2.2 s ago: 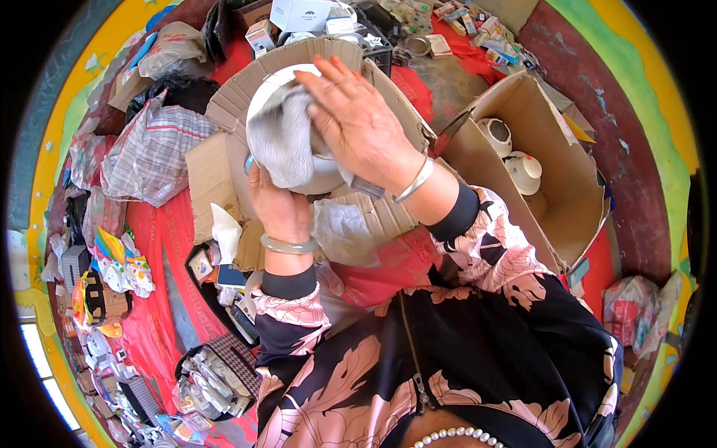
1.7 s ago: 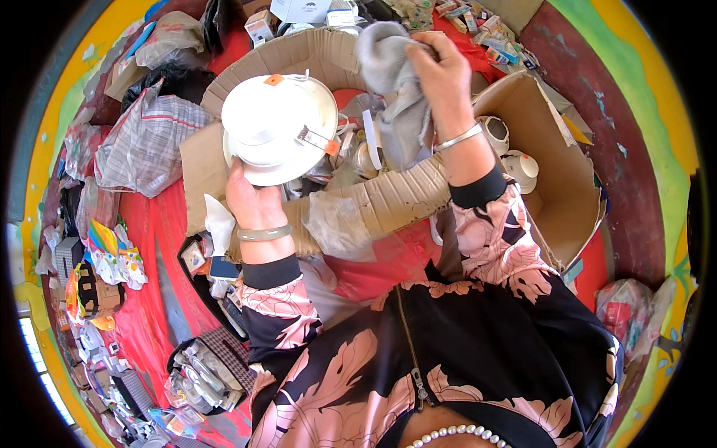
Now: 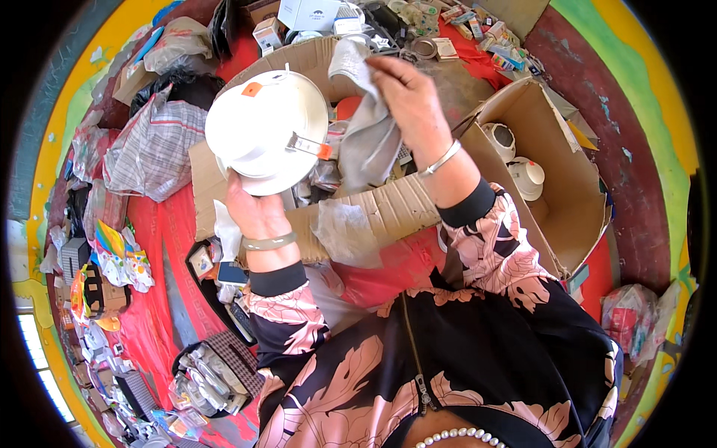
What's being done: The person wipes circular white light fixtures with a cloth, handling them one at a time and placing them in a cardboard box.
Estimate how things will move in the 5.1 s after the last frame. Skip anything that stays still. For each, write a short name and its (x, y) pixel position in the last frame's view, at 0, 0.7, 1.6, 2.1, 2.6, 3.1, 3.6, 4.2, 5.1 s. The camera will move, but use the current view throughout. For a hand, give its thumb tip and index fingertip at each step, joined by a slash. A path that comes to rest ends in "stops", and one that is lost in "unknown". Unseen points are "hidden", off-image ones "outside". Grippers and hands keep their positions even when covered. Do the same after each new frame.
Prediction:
round white light fixture with orange clips: (269, 132) (304, 120) (287, 122) (332, 153) (325, 144) (347, 62) (263, 111) (280, 115) (320, 145)
gray cloth: (365, 118) (386, 132) (366, 138) (403, 127) (399, 134) (390, 132) (393, 121) (367, 160) (395, 129)
left hand: (232, 163)/(240, 144) (241, 152)/(253, 130) (229, 153)/(242, 131) (274, 153)/(290, 145) (240, 146)/(261, 133) (291, 145)/(303, 124) (215, 163)/(228, 137) (219, 163)/(224, 135) (249, 151)/(270, 141)
right hand: (376, 78)/(366, 68) (372, 89)/(377, 91) (358, 108)/(352, 113) (391, 113)/(392, 114) (388, 98)/(378, 100) (406, 79)/(389, 77) (395, 81)/(387, 81) (359, 122)/(351, 122) (386, 114)/(384, 112)

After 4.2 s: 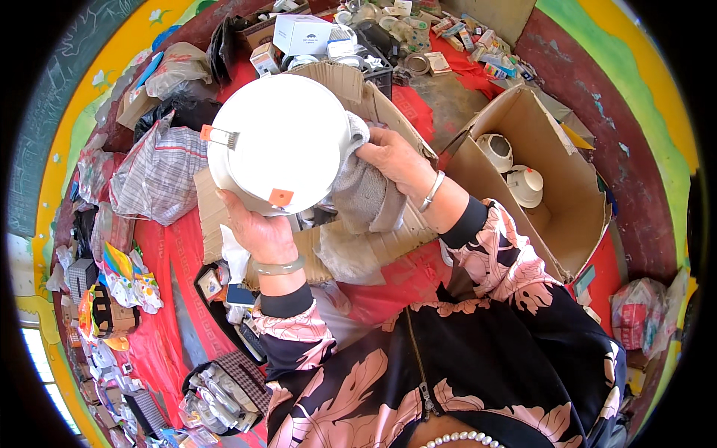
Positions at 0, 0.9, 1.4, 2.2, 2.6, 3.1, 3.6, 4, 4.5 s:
round white light fixture with orange clips: (279, 143) (319, 171) (348, 202) (305, 177) (272, 159) (284, 150) (300, 152) (274, 155) (295, 153)
gray cloth: (364, 183) (389, 150) (347, 140) (369, 127) (354, 168) (371, 116) (370, 140) (359, 194) (353, 128)
left hand: (224, 192)/(227, 164) (252, 180)/(271, 169) (288, 177)/(307, 180) (234, 186)/(249, 164) (205, 196)/(222, 163) (222, 190)/(241, 172) (251, 179)/(266, 169) (226, 193)/(240, 171) (246, 180)/(259, 156)
right hand: (354, 146)/(347, 146) (379, 137)/(378, 135) (365, 146)/(367, 134) (349, 145)/(325, 136) (364, 155)/(335, 148) (383, 96)/(371, 72) (333, 202)/(312, 195) (348, 164)/(318, 154) (363, 104)/(351, 74)

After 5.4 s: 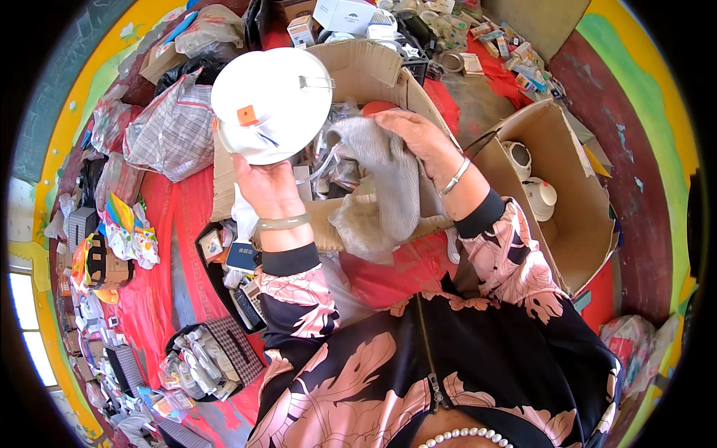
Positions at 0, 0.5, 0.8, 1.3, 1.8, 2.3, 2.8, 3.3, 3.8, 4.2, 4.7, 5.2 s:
round white light fixture with orange clips: (271, 105) (318, 84) (342, 88) (361, 93) (321, 103) (371, 112) (374, 114) (373, 114) (337, 108) (349, 108) (307, 107) (324, 107)
gray cloth: (381, 168) (379, 179) (407, 196) (479, 100) (462, 150) (423, 66) (378, 122) (400, 98) (353, 181) (412, 87) (325, 119) (372, 83)
left hand: (230, 147)/(240, 123) (251, 147)/(261, 109) (256, 152)/(271, 115) (272, 134)/(322, 116) (268, 142)/(287, 111) (320, 147)/(338, 115) (314, 150)/(335, 113) (318, 155)/(334, 116) (272, 147)/(296, 117) (278, 138)/(297, 110) (245, 143)/(273, 111) (257, 140)/(279, 113)
right hand: (381, 122)/(368, 121) (384, 120)/(370, 108) (409, 120)/(391, 110) (427, 119)/(418, 98) (473, 84)/(465, 84) (424, 84)/(428, 57) (358, 149)/(333, 119) (416, 92)/(405, 77) (382, 163)/(360, 159) (413, 85)/(405, 54) (352, 166)/(327, 144) (423, 98)/(416, 74)

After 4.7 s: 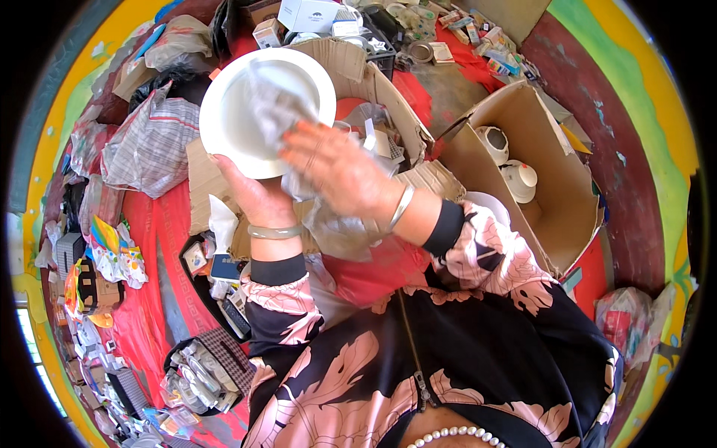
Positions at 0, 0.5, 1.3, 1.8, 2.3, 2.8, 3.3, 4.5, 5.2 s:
round white light fixture with orange clips: (268, 113) (285, 111) (365, 115) (368, 133) (366, 136) (319, 117) (321, 119) (316, 113) (314, 125)
gray cloth: (286, 123) (331, 82) (307, 126) (344, 98) (349, 77) (422, 94) (375, 100) (312, 139) (406, 167)
left hand: (210, 156)/(236, 121) (221, 152)/(242, 122) (334, 165)/(322, 136) (342, 161)/(334, 134) (342, 163)/(337, 133) (297, 153)/(285, 125) (296, 156)/(285, 128) (252, 149)/(280, 119) (230, 151)/(260, 120)
right hand: (317, 168)/(290, 148) (383, 91)/(374, 68) (318, 166)/(292, 164) (357, 117)/(340, 107) (373, 96)/(359, 86) (440, 72)/(433, 57) (379, 90)/(354, 65) (343, 161)/(325, 165) (364, 109)/(360, 108)

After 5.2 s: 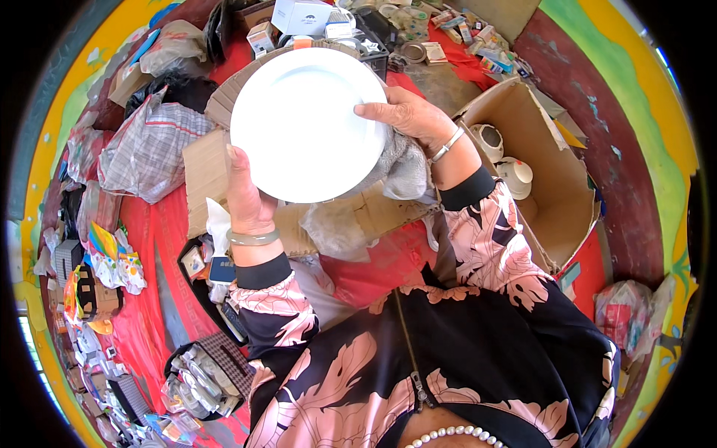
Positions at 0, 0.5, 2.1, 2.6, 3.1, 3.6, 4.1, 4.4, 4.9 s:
round white light fixture with orange clips: (308, 124) (320, 72) (347, 136) (352, 148) (344, 141) (344, 141) (343, 138) (299, 121) (356, 145)
gray cloth: (401, 165) (352, 174) (400, 145) (404, 156) (405, 139) (405, 134) (401, 130) (452, 80) (353, 71)
left hand: (225, 151)/(255, 120) (268, 144)/(276, 118) (323, 173)/(322, 137) (327, 184)/(330, 143) (311, 177)/(315, 139) (318, 179)/(317, 139) (313, 179)/(312, 139) (283, 166)/(276, 135) (334, 174)/(329, 133)
right hand: (358, 108)/(354, 107) (356, 98)/(340, 105) (395, 62)/(399, 82) (369, 67)/(379, 76) (389, 105)/(371, 61) (389, 86)/(374, 68) (400, 75)/(378, 52) (471, 47)/(476, 34) (348, 110)/(325, 91)

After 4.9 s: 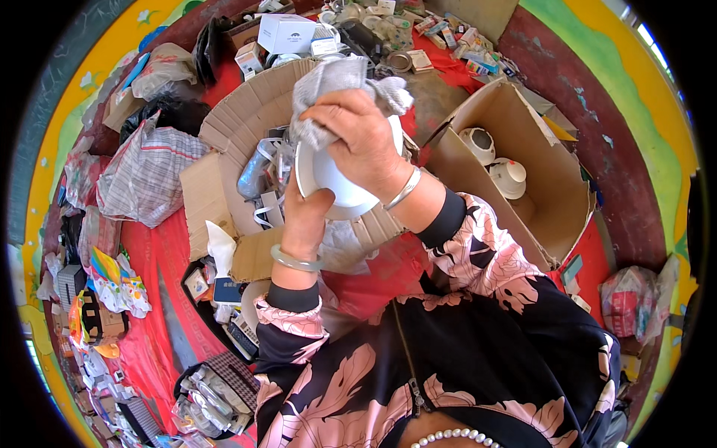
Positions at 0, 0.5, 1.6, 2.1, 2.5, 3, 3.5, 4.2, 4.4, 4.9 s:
round white light fixture with orange clips: (348, 162) (348, 142) (295, 142) (334, 142) (319, 139) (318, 133) (300, 140) (288, 137) (273, 139) (227, 144)
gray cloth: (339, 92) (328, 114) (429, 60) (376, 83) (328, 134) (347, 95) (332, 142) (324, 152) (318, 151) (445, 118)
left hand: (329, 192)/(322, 152) (325, 188)/(316, 159) (278, 187)/(270, 161) (311, 173)/(311, 151) (268, 173)/(284, 147) (263, 176)/(286, 138) (238, 174)/(263, 144) (223, 182)/(258, 146) (209, 183)/(238, 147) (184, 204)/(191, 165)
right hand: (337, 130)/(315, 113) (315, 163)/(294, 150) (450, 50)/(453, 41) (352, 118)/(341, 90) (332, 178)/(307, 177) (351, 109)/(336, 82) (338, 185)/(322, 190) (289, 202)/(257, 185) (302, 208)/(266, 198) (454, 70)/(448, 58)

